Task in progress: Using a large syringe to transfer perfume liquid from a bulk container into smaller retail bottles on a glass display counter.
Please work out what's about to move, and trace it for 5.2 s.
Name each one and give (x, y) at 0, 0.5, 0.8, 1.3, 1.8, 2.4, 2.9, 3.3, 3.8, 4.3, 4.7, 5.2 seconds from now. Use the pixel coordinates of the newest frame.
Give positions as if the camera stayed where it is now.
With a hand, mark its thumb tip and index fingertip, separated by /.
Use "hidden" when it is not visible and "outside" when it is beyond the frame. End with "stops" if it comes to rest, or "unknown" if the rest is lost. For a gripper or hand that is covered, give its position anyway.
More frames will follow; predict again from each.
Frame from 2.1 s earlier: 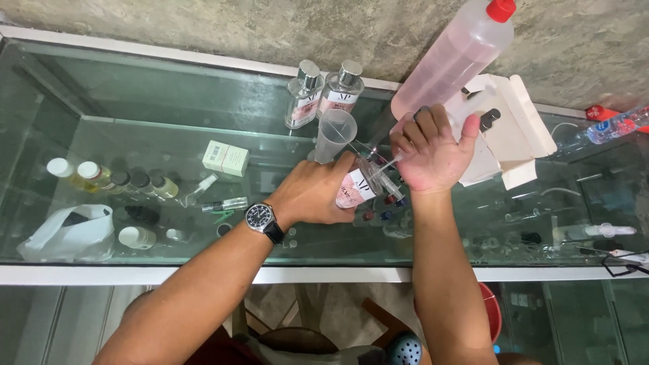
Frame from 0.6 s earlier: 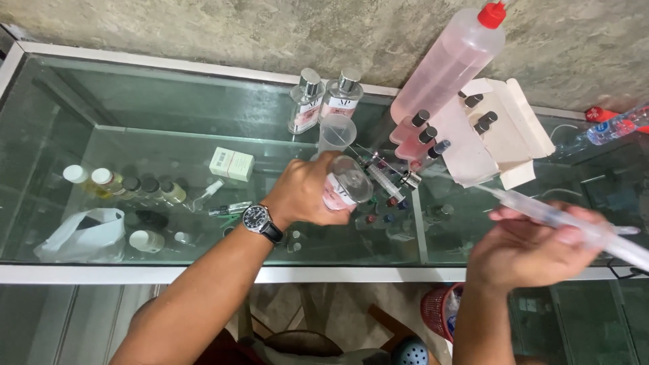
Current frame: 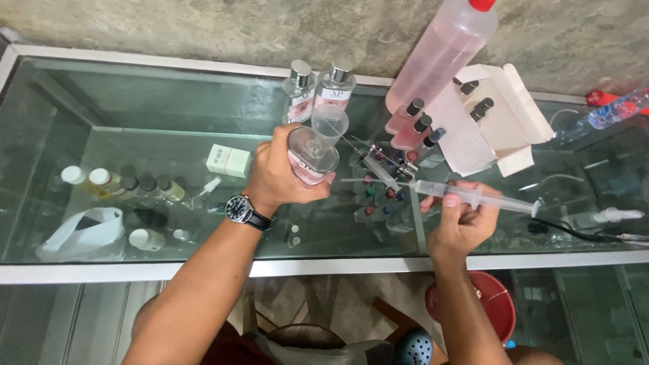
glass perfume bottle with pink label: (310, 158) (310, 158) (293, 145) (287, 140) (309, 154) (344, 176) (350, 177) (350, 177) (354, 181) stops
large plastic syringe: (467, 196) (472, 175) (424, 192) (379, 194) (355, 210) stops
silver spray cap with dip tube: (408, 170) (408, 170) (408, 170) (408, 170) (408, 170) (403, 169) (448, 180) (464, 196) (406, 174) (368, 165) (364, 172) (369, 175)
left hand: (330, 174)/(303, 132) (330, 173)/(303, 135) (322, 150)/(283, 121) (322, 147)/(276, 117) (334, 168)/(298, 131) (350, 199)/(341, 150) (351, 203)/(347, 153) (349, 202)/(347, 155) (350, 204)/(350, 158) stops
right hand: (453, 195)/(464, 184) (456, 171)/(462, 163) (411, 185)/(423, 177) (376, 203)/(377, 183) (378, 204)/(378, 190) (403, 177)/(410, 168) (445, 187)/(454, 171) (468, 205)/(470, 179) (407, 182)/(418, 156) (371, 173)/(379, 162) (376, 155)/(389, 190) (374, 155)/(395, 185)

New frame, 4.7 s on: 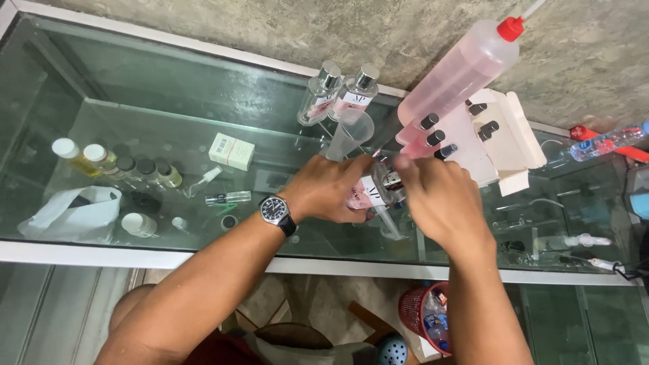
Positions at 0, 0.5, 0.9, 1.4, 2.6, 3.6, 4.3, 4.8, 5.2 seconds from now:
glass perfume bottle with pink label: (370, 189) (369, 191) (370, 191) (372, 189) (398, 122) (389, 112) stops
large plastic syringe: (387, 220) (387, 220) (387, 220) (387, 220) (387, 220) (387, 220) (522, 208) (492, 148) (467, 109)
silver spray cap with dip tube: (391, 179) (394, 183) (397, 181) (396, 180) (421, 101) (408, 92) stops
clear plastic measuring cylinder: (350, 135) (350, 135) (350, 135) (350, 135) (350, 135) (352, 138) (351, 140) (361, 148) (366, 159)
left hand: (361, 209)/(372, 161) (361, 211)/(373, 164) (361, 211)/(374, 162) (364, 209)/(374, 162) (363, 158)/(325, 130) (348, 159)/(328, 152) (344, 161)/(329, 150) (347, 172)/(339, 156) (349, 178)/(344, 164)
right hand: (404, 164)/(410, 199) (401, 164)/(415, 195) (406, 194)/(403, 182) (408, 194)/(398, 164) (400, 123)/(425, 114) (401, 223)/(380, 193) (519, 212)/(517, 197) (520, 136)/(488, 134) (527, 101)/(473, 130)

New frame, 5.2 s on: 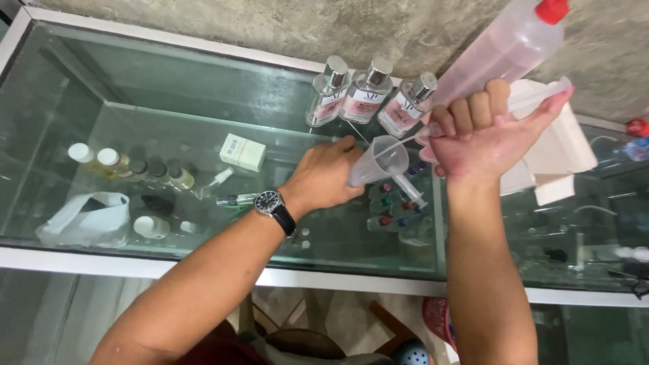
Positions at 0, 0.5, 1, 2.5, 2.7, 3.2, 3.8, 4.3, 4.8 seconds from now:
large plastic syringe: (485, 114) (484, 83) (459, 94) (429, 125) (429, 120) (432, 122) (429, 122) (423, 112) (409, 113)
left hand: (359, 183)/(353, 168) (359, 193)/(355, 168) (362, 188)/(359, 168) (373, 193)/(362, 163) (374, 191)/(361, 164) (374, 189)/(363, 163) (374, 190)/(366, 162) (355, 190)/(362, 170) (369, 192)/(371, 164)
right hand: (570, 95)/(499, 131) (544, 100)/(497, 131) (520, 105)/(485, 128) (514, 108)/(461, 151) (502, 107)/(463, 144) (511, 107)/(467, 144) (486, 110)/(468, 137) (471, 108)/(455, 121) (483, 104)/(443, 130)

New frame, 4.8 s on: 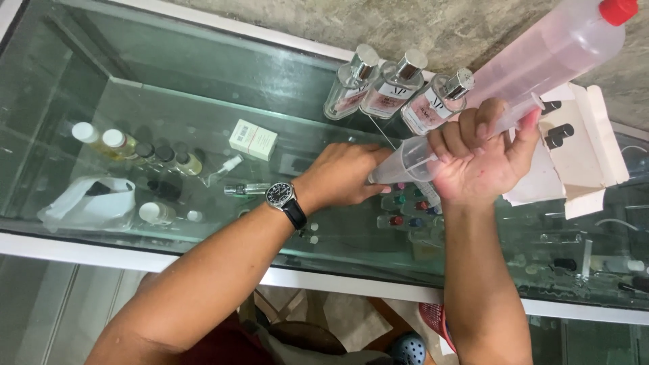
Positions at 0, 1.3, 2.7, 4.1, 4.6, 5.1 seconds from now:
large plastic syringe: (485, 130) (500, 137) (486, 138) (495, 137) (589, 164) (618, 264)
clear plastic measuring cylinder: (404, 163) (408, 164) (401, 158) (399, 158) (390, 151) (389, 145)
left hand: (388, 192)/(392, 163) (386, 192)/(391, 163) (392, 192)/(385, 161) (405, 188)/(388, 164) (389, 180)/(367, 172) (388, 173)/(361, 167)
right hand: (535, 112)/(485, 138) (567, 121)/(510, 150) (543, 115)/(481, 146) (542, 111)/(487, 143) (589, 168)/(571, 149) (583, 258)/(617, 255)

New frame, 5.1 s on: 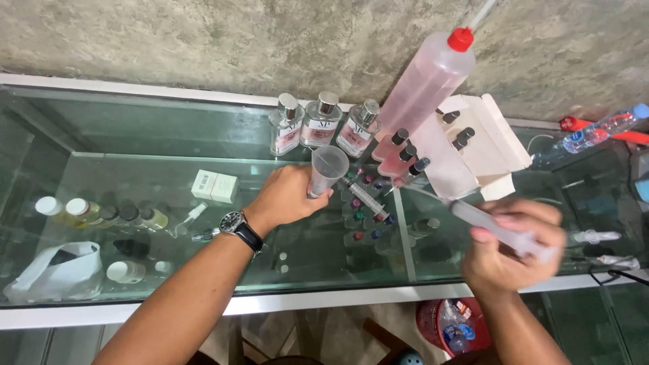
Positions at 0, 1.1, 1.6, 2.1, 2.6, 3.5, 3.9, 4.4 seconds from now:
large plastic syringe: (497, 229) (416, 216) (398, 208) (394, 218) stops
clear plastic measuring cylinder: (326, 170) (320, 168) (319, 169) (319, 165) (313, 159) (308, 151) (310, 150) (302, 153)
small frosted bottle with black cap: (456, 145) (456, 145) (456, 145) (456, 145) (456, 145) (463, 153) (482, 158) (404, 206)
left hand: (329, 194)/(306, 193) (323, 192)/(300, 196) (324, 192)/(301, 195) (322, 185)/(301, 185) (316, 182)/(299, 177) (317, 176)/(285, 177) (320, 181)/(289, 186) (353, 248)/(335, 210)
right hand: (474, 230)/(503, 223) (416, 218)/(417, 211) (393, 213)/(401, 206) (480, 164)/(474, 157) (462, 170)/(464, 153) (469, 160)/(467, 154) (489, 152)/(494, 150) (420, 204)/(422, 196)

